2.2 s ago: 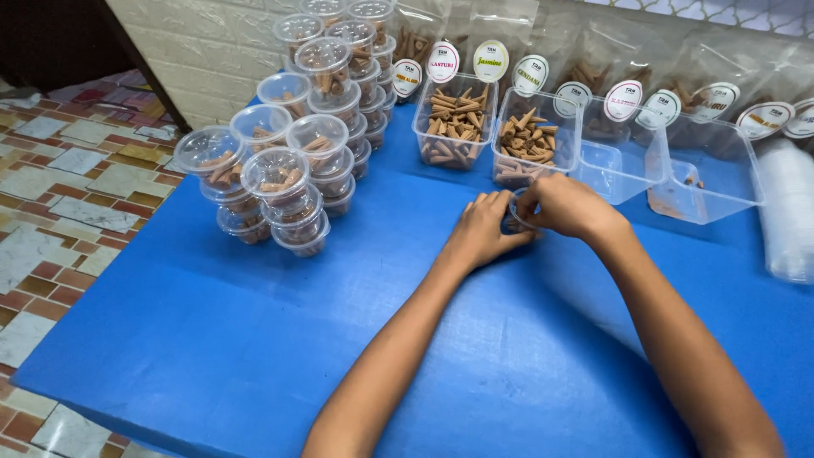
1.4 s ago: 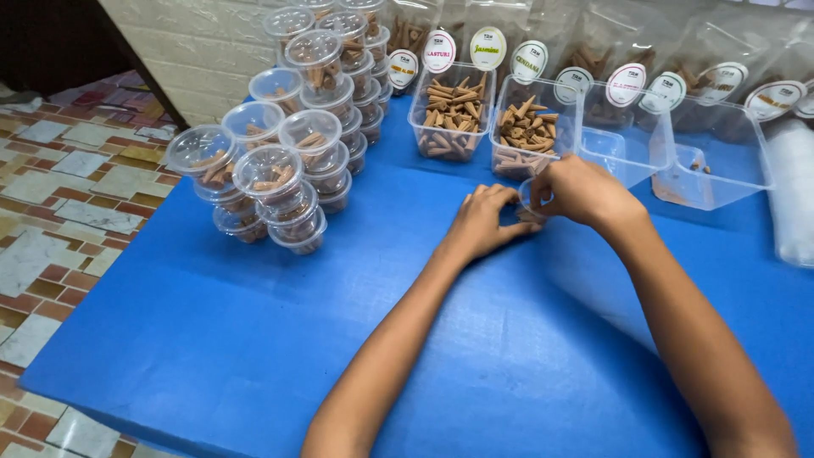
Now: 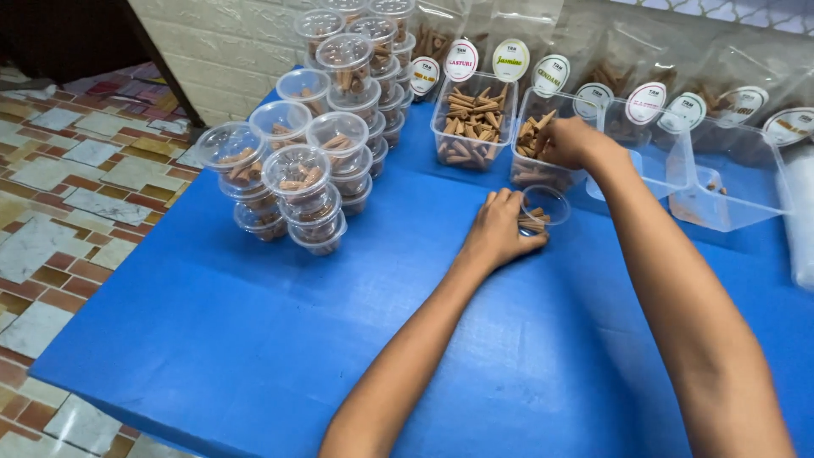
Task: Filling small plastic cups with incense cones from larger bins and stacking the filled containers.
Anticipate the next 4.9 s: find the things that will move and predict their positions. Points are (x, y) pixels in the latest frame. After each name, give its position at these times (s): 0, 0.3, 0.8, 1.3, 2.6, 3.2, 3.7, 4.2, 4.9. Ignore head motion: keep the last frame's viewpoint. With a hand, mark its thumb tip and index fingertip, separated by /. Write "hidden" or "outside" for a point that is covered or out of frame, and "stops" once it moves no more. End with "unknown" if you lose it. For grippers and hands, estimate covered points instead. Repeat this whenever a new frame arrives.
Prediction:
brown incense cone: hidden (545, 143) (534, 206) hidden hidden hidden hidden hidden hidden
brown incense cone: hidden hidden hidden hidden hidden (548, 190) (533, 202) (532, 206) hidden
right hand: (541, 153)/(536, 152) (547, 145)/(542, 134) (541, 213)/(541, 202) (541, 208)/(537, 212) (526, 159)/(527, 154) (547, 198)/(549, 187) (537, 212)/(537, 202) (537, 205)/(532, 206) (542, 135)/(534, 121)

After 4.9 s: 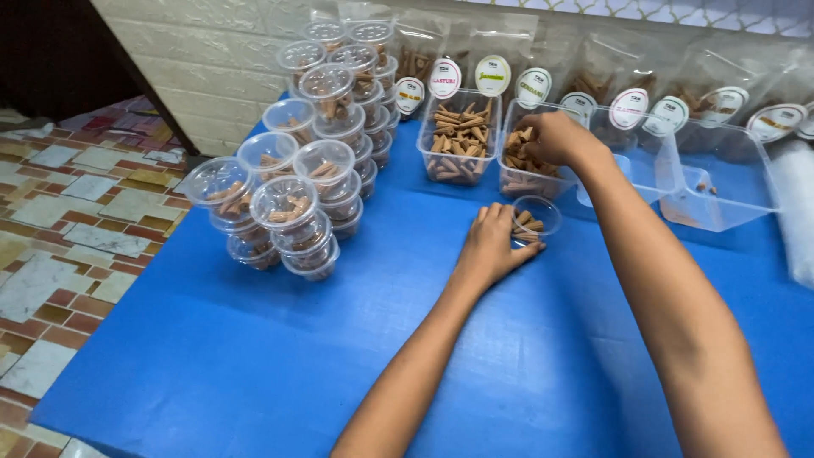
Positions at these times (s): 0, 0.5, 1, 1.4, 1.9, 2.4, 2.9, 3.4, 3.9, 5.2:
small clear plastic cup with incense cones: (533, 221) (532, 221) (528, 220) (527, 221) (548, 239) (728, 284) (767, 280) (767, 280) (757, 277) (594, 293)
clear round plastic lid: hidden hidden hidden hidden hidden hidden hidden outside outside (619, 269)
brown incense cone: hidden (523, 140) (529, 217) (524, 220) hidden hidden hidden hidden hidden hidden
left hand: (538, 250)/(516, 221) (539, 249)/(514, 224) (537, 249)/(516, 219) (538, 249)/(516, 220) (558, 267)/(539, 233) (741, 318)/(710, 286) (775, 311)/(736, 277) (774, 312)/(737, 278) (763, 315)/(743, 279) (625, 266)/(619, 256)
right hand: (529, 148)/(520, 134) (524, 142)/(527, 136) (541, 219)/(536, 216) (533, 227)/(533, 226) (558, 247)/(559, 245) (765, 297)/(764, 284) outside outside outside (635, 266)/(658, 252)

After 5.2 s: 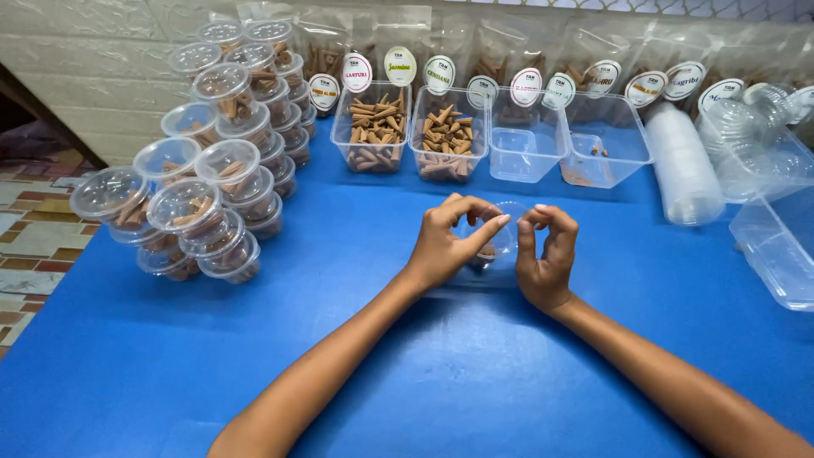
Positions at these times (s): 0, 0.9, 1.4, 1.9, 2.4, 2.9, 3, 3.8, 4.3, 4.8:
clear round plastic lid: (507, 226) (500, 218) (495, 230) (495, 227) (500, 218) (491, 209) (491, 210) (489, 217) (496, 227) (517, 201)
left hand: (508, 222)/(501, 214) (502, 208)/(496, 207) (501, 217)/(498, 215) (507, 221)/(502, 218) (499, 218)/(496, 214) (487, 203)/(487, 202) (488, 206)/(486, 206) (486, 219)/(483, 221) (496, 228)/(491, 230) (500, 273)/(474, 177)
right hand: (523, 223)/(540, 208) (522, 230)/(508, 245) (530, 222)/(509, 249) (526, 212)/(511, 237) (526, 202)/(508, 225) (514, 211)/(500, 236) (513, 212)/(501, 236) (507, 216)/(508, 250) (499, 217)/(498, 225) (534, 196)/(522, 178)

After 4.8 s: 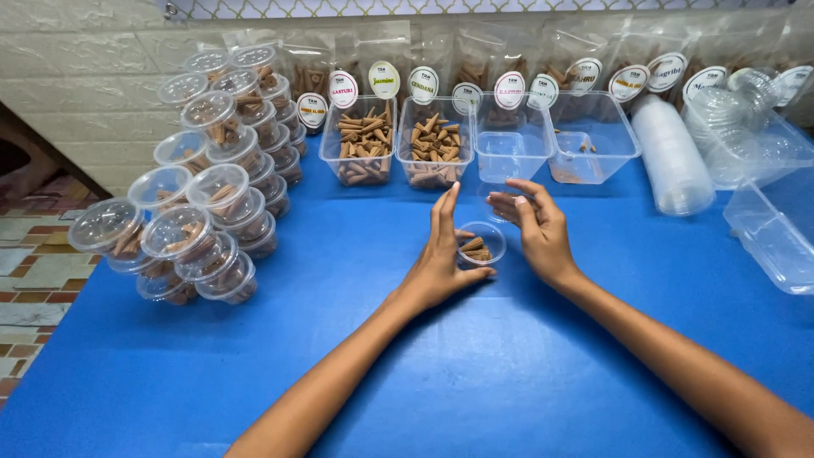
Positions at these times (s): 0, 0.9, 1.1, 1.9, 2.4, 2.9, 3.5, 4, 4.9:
small clear plastic cup with incense cones: (478, 247) (468, 244) (467, 244) (466, 245) (464, 236) (467, 217) (474, 220) stops
clear round plastic lid: (504, 204) (469, 228) (469, 233) (467, 235) (464, 229) (468, 212) (474, 217) stops
left hand: (492, 276)/(457, 183) (487, 266)/(445, 184) (482, 263)/(462, 196) (478, 269)/(469, 214) (480, 256)/(465, 201) (481, 254)/(434, 186) (472, 223)/(454, 202) stops
right hand: (520, 198)/(507, 181) (483, 229)/(463, 219) (475, 251)/(458, 237) (470, 259)/(458, 248) (485, 248)/(468, 228) (480, 220)/(476, 198) (484, 215)/(485, 205) (481, 221)/(495, 216) (488, 215)/(501, 212)

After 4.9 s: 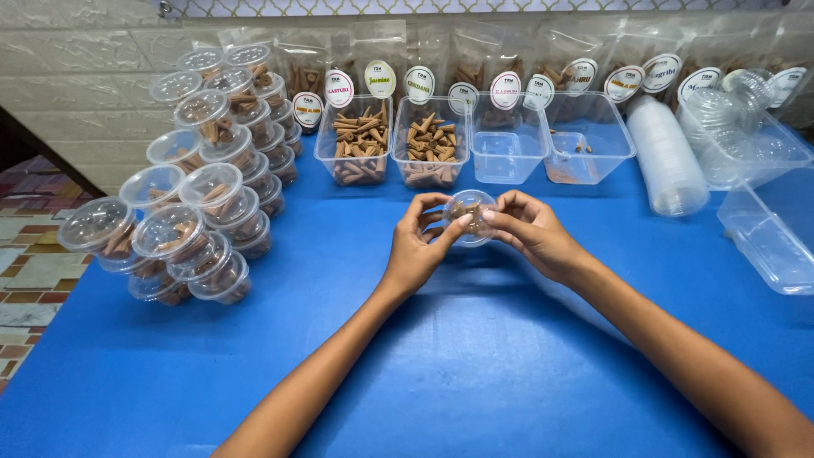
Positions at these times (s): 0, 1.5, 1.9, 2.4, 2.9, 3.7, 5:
small clear plastic cup with incense cones: (471, 220) (470, 228) (471, 235) (470, 236) (471, 234) (469, 226) (368, 275)
clear round plastic lid: (471, 216) (470, 226) (471, 234) (470, 234) (471, 232) (469, 222) (369, 267)
left hand: (469, 220)/(452, 198) (467, 220)/(456, 205) (469, 222)/(465, 213) (469, 221)/(462, 213) (470, 225)/(459, 212) (470, 223)/(456, 202) (379, 301)/(346, 264)
right hand: (484, 214)/(496, 211) (477, 223)/(475, 208) (478, 221)/(480, 215) (477, 221)/(485, 224) (481, 224)/(489, 222) (482, 217)/(485, 216) (395, 282)/(404, 252)

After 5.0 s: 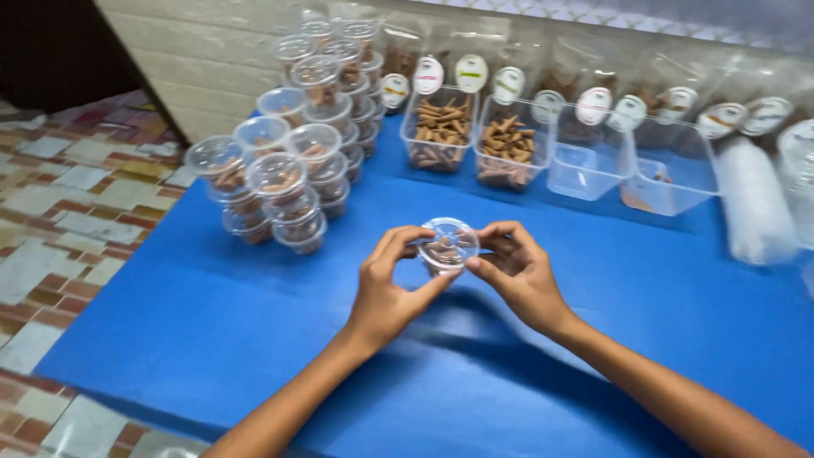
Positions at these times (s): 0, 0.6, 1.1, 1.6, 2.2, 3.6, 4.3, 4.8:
small clear plastic cup with incense cones: (446, 251) (257, 89) (267, 84) stops
clear round plastic lid: (448, 243) (254, 77) (264, 72) stops
small empty clear plastic cup: hidden hidden hidden hidden hidden (758, 250) (568, 222) (487, 214)
left hand: (456, 275)/(435, 234) (276, 103)/(245, 79) (281, 92)/(251, 71) (283, 99)/(247, 67) (474, 203)/(471, 200) (678, 295)/(670, 296) (521, 263)/(522, 196) (503, 241)/(494, 201)
right hand: (467, 263)/(479, 237) (308, 117)/(297, 83) (327, 124)/(316, 115) (339, 111)/(329, 107) (471, 205)/(460, 194) (800, 252)/(788, 240) (599, 224)/(579, 208) (507, 204)/(495, 198)

